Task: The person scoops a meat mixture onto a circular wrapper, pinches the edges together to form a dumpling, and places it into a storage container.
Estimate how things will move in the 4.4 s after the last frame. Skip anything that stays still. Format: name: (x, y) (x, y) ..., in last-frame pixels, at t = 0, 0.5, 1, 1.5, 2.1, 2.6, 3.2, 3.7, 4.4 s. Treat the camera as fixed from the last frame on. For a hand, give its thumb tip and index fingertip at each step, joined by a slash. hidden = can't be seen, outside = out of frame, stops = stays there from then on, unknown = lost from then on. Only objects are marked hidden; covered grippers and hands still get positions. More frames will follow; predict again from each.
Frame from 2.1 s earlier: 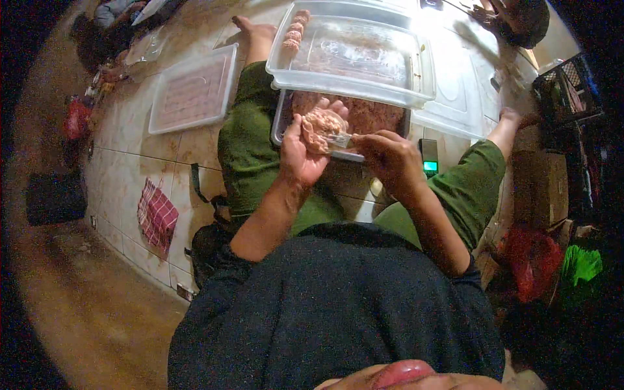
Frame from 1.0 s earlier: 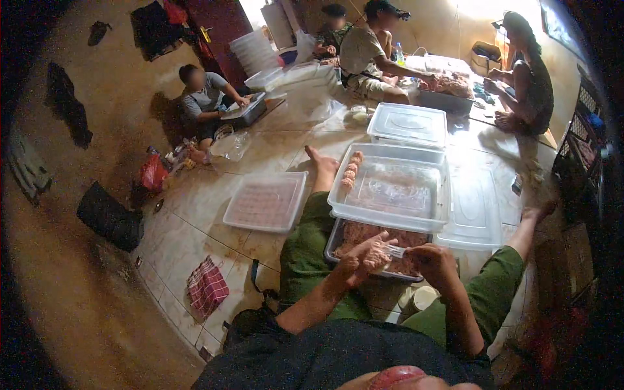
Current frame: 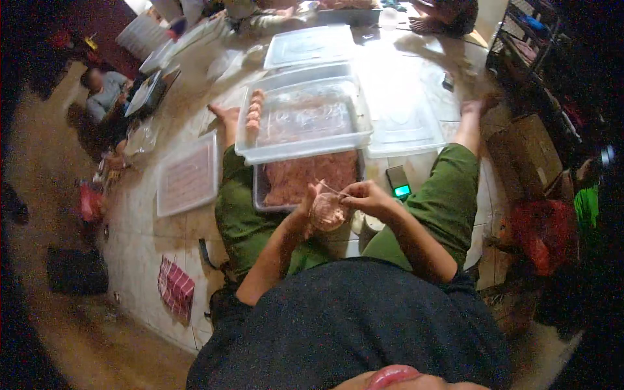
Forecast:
metal fork: (337, 193) (328, 161) (328, 188) (311, 180) (329, 183) (319, 184) (305, 194) (318, 177) (323, 172)
open-topped meat dumpling: (328, 211) (300, 177) (297, 187) (300, 183) (298, 186) (295, 182) (284, 189) (291, 182) (300, 190)
left hand: (310, 186)/(323, 184) (319, 188)/(302, 154) (322, 189)/(295, 157) (314, 187)/(290, 167) (312, 188)/(279, 151) (323, 187)/(276, 157) (316, 189)/(269, 154) (318, 191)/(307, 179) (316, 190)/(305, 190)
right hand: (342, 200)/(341, 199) (334, 171)/(322, 173) (326, 197)/(324, 186) (315, 201)/(308, 195) (325, 192)/(322, 191) (318, 196)/(315, 190) (315, 212)/(316, 204) (333, 179)/(328, 169) (333, 176)/(326, 168)

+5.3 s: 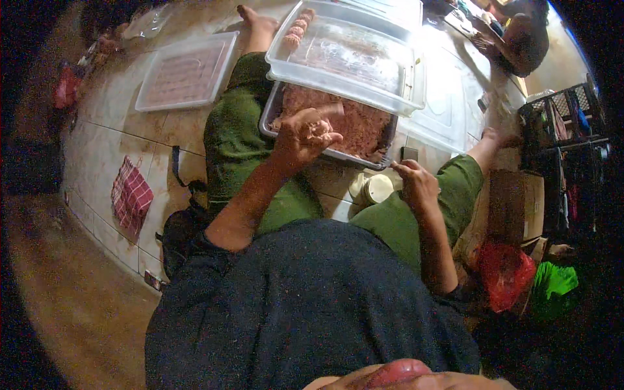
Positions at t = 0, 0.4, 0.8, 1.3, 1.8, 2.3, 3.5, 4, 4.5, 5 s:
metal fork: (393, 163) (392, 140) (366, 142) (370, 160) (341, 150) (368, 132) (360, 140) (382, 125) (368, 151) (364, 147)
open-topped meat dumpling: (319, 129) (331, 136) (329, 140) (333, 131) (324, 134) (324, 136) (322, 138) (323, 127) (325, 137) (320, 139)
left hand: (336, 140)/(324, 97) (352, 151)/(346, 132) (349, 150)/(337, 141) (349, 148)/(308, 85) (335, 148)/(335, 134) (339, 141)/(330, 107) (344, 146)/(338, 118) (349, 153)/(318, 89) (343, 150)/(338, 136) (343, 150)/(335, 120)
right hand: (404, 176)/(396, 164) (403, 157)/(400, 144) (375, 158)/(371, 144) (373, 179)/(371, 150) (360, 165)/(350, 150) (395, 158)/(383, 136) (394, 161)/(374, 139) (410, 148)/(396, 128) (382, 162)/(375, 149) (384, 159)/(375, 143)

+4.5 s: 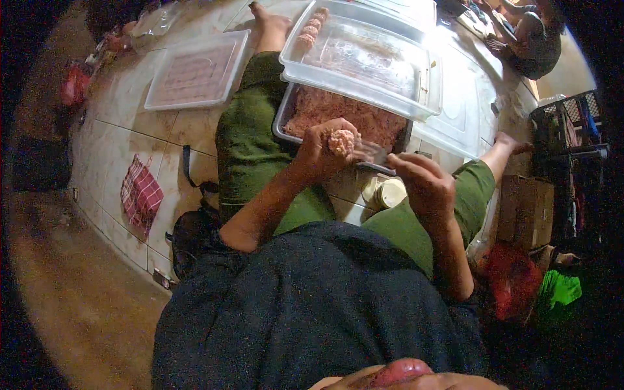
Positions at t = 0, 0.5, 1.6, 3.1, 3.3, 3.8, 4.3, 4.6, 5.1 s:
metal fork: (384, 157) (379, 152) (384, 146) (384, 146) (384, 146) (382, 138) (380, 132) (377, 121) (350, 121)
open-topped meat dumpling: (341, 142) (335, 144) (422, 166) (421, 161) (432, 165) (374, 152) (328, 111) (324, 116) (331, 118)
left hand: (359, 156)/(354, 142) (359, 156)/(351, 125) (364, 201)/(380, 193) (403, 197)/(404, 188) (373, 190)/(383, 177) (367, 176)/(372, 120) (344, 128)/(329, 77) (340, 127)/(336, 112) (346, 125)/(337, 115)
right hand: (398, 170)/(391, 156) (399, 167)/(391, 151) (420, 162)/(422, 157) (420, 163)/(419, 151) (428, 170)/(430, 157) (377, 163)/(380, 115) (378, 145)/(376, 141) (387, 133)/(380, 120) (363, 128)/(357, 119)

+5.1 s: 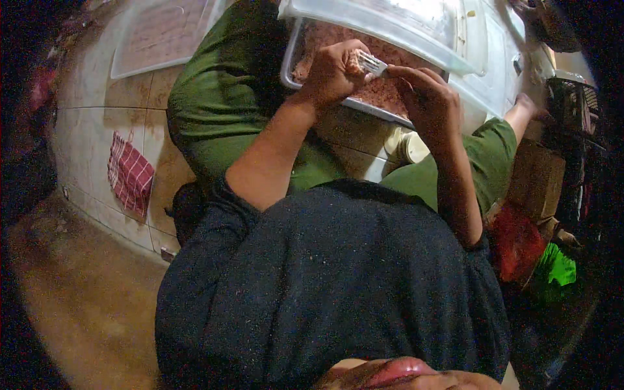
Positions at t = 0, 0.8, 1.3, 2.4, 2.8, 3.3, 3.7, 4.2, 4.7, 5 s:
metal fork: (383, 69) (457, 129) (413, 93) (285, 152) (413, 56) (428, 81) (457, 107) (408, 105) (423, 92) (406, 99)
open-topped meat dumpling: (357, 63) (349, 58) (368, 69) (230, 91) (308, 84) (379, 90) (387, 96) (378, 104) (397, 89) (380, 96)
left hand: (378, 73)/(365, 59) (368, 62)/(362, 41) (389, 88)/(385, 44) (282, 95)/(184, 39) (351, 96)/(334, 68) (401, 111)/(401, 61) (411, 120)/(390, 36) (415, 118)/(396, 102) (412, 113)/(377, 25) (400, 115)/(398, 92)
right hand: (402, 82)/(395, 69) (470, 141)/(464, 133) (431, 116)/(427, 99) (304, 162)/(302, 157) (407, 100)/(409, 89) (433, 104)/(443, 91) (464, 115)/(463, 107) (445, 138)/(446, 127) (445, 127)/(444, 111) (429, 134)/(431, 120)

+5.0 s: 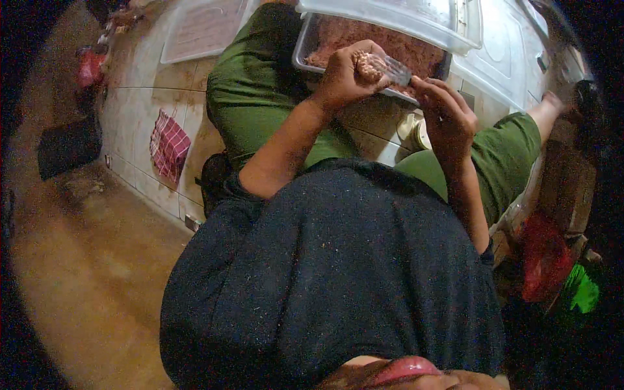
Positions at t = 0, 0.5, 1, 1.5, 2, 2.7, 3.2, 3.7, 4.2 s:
metal fork: (406, 77) (398, 85) (399, 85) (392, 65) stops
open-topped meat dumpling: (368, 66) (361, 69) (369, 73) (354, 62) (411, 42) outside stops
left hand: (388, 82)/(384, 62) (388, 85)/(377, 59) (390, 92)/(382, 52) (383, 99)/(352, 30) (355, 53)/(346, 33) (294, 27)/(276, 16) (297, 29)/(284, 19) (300, 32)/(286, 20) (290, 34)/(276, 26)
right hand: (416, 96)/(413, 81) (419, 94)/(415, 83) (411, 96)/(408, 85) (403, 82)/(397, 42) (411, 69)/(418, 16) outside outside outside (273, 25)/(255, 4)

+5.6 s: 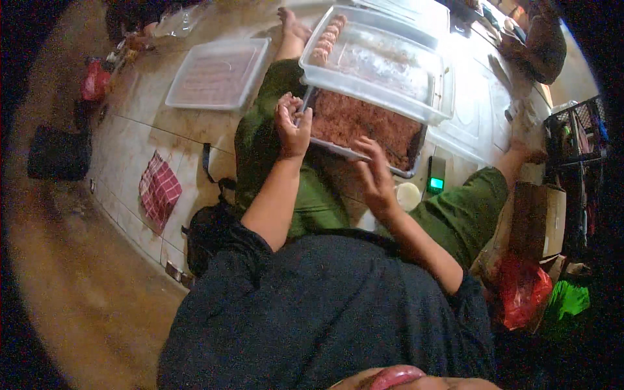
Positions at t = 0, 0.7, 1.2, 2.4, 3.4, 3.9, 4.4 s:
round dumpling wrapper: (408, 196) (408, 196) (408, 196) hidden (409, 199) (409, 162) (385, 137)
left hand: (308, 110)/(295, 100) (271, 73)/(260, 70) (269, 66)/(261, 64) (285, 64)/(277, 64) (306, 69)/(305, 65) (373, 132)/(380, 122) (388, 155)/(379, 150)
right hand: (361, 164)/(358, 149) (395, 108)/(399, 88) (330, 68)/(336, 43) (376, 90)/(377, 58) (424, 196)/(426, 193) (434, 168)/(437, 164) (413, 148)/(416, 144)

